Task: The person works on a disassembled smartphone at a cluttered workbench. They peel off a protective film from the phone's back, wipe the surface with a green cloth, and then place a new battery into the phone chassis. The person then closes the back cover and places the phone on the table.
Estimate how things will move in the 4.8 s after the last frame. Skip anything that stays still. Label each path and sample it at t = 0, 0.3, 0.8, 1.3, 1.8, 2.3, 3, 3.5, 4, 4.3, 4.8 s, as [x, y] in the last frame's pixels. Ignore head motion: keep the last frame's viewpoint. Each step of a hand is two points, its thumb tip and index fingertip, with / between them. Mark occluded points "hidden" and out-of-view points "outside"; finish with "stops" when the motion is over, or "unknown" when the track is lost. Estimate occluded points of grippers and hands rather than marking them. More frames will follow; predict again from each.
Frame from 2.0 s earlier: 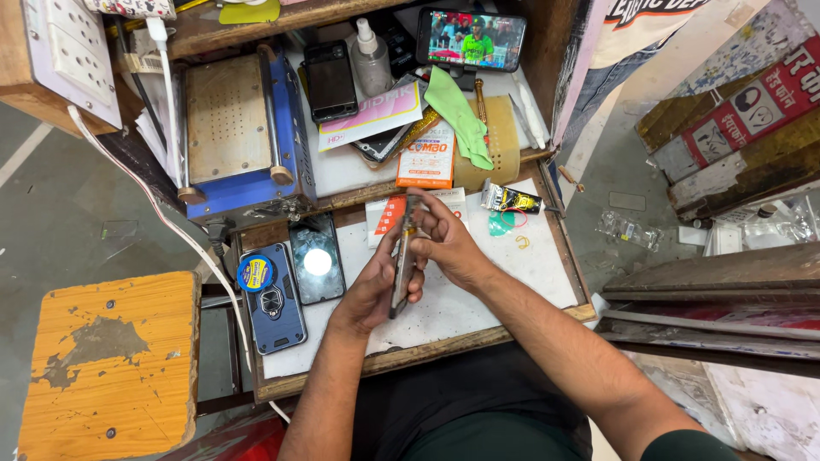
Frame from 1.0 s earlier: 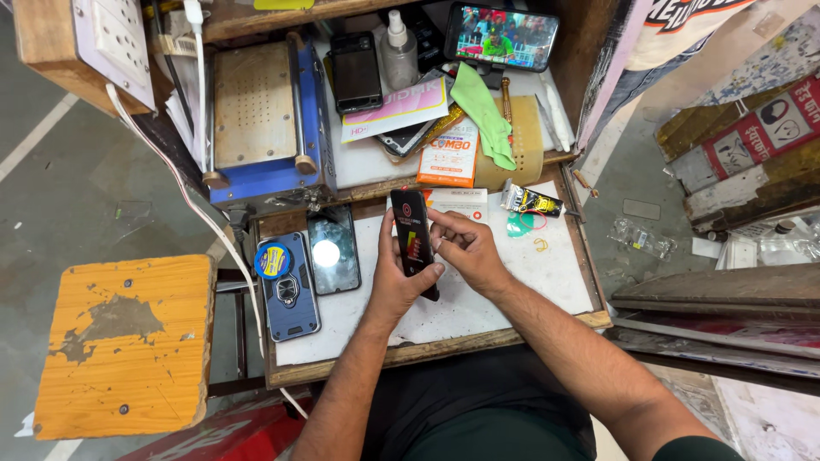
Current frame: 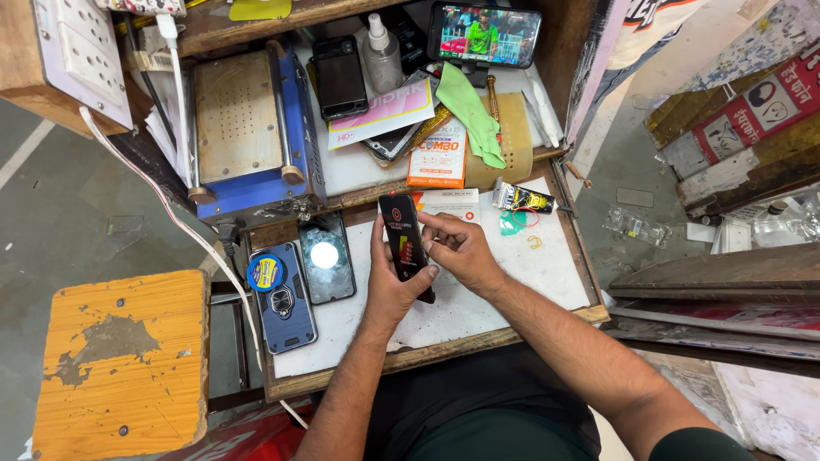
disassembled smartphone: [405, 246] [406, 243] [407, 241] [408, 240] [409, 240] [408, 241] [407, 240] [407, 242] [424, 227] [424, 228] [434, 213]
left hand: [436, 270]/[383, 217] [435, 267]/[384, 214] [435, 263]/[385, 210] [437, 259]/[386, 209] [437, 260]/[386, 210] [439, 262]/[386, 213] [438, 264]/[381, 213] [439, 265]/[379, 216] [417, 252]/[418, 234] [419, 250]/[420, 238] [422, 255]/[422, 243]
right hand: [425, 245]/[415, 214] [425, 241]/[415, 213] [424, 238]/[414, 209] [424, 235]/[414, 205] [426, 236]/[416, 206] [428, 238]/[416, 208] [423, 240]/[416, 204] [417, 244]/[407, 225] [439, 216]/[423, 213] [431, 221]/[419, 214] [442, 204]/[429, 202]

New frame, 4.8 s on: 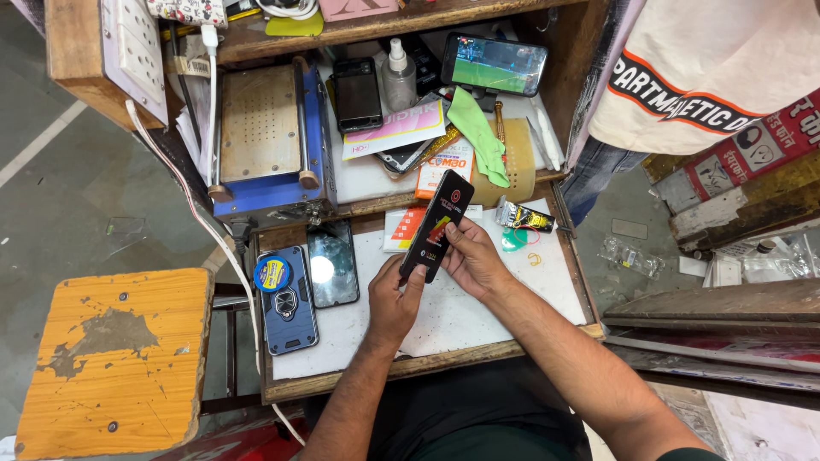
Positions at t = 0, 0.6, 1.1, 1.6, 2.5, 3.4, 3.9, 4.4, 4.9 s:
disassembled smartphone: [437, 228] [444, 232] [467, 233] [447, 253] [434, 262] [393, 255] [430, 284] [428, 299] [427, 302]
flat white box with orange and yellow print: [411, 228] [411, 228] [411, 228] [411, 228] [411, 228] [441, 280] [451, 283] [451, 301] [451, 301]
left hand: [423, 267]/[423, 256] [424, 272]/[420, 246] [377, 290]/[371, 271] [381, 322]/[373, 320] [421, 264]/[402, 219] [388, 247]/[392, 221] [426, 274]/[421, 250] [424, 300]/[403, 270] [388, 133]/[354, 100]
right hand: [446, 219]/[433, 217] [451, 223]/[442, 185] [465, 222]/[447, 185] [445, 244]/[417, 212] [421, 252]/[403, 238] [476, 286]/[442, 275] [500, 255]/[487, 236] [445, 237]/[422, 221] [440, 216]/[421, 205]

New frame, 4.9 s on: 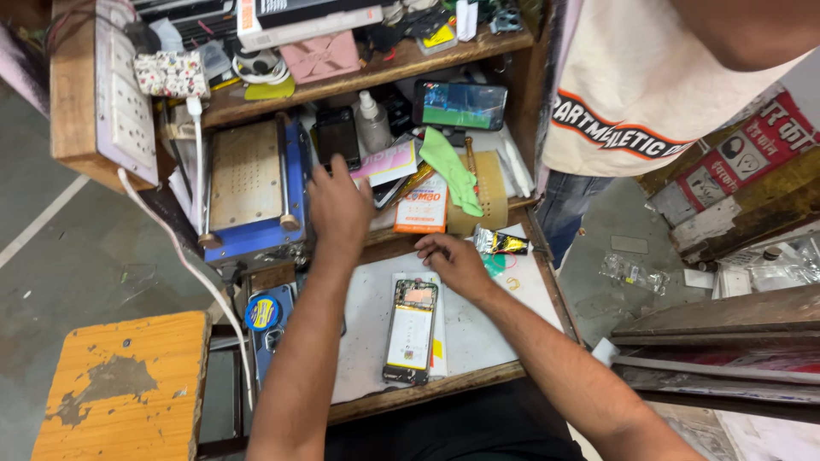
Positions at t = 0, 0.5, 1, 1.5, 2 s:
black phone back housing: [337, 137] [335, 130] [331, 134] [360, 296] [376, 303]
left hand: [370, 173]/[336, 146] [372, 151]/[318, 108] [371, 156]/[320, 118] [378, 332]/[341, 289] [401, 330]/[356, 295]

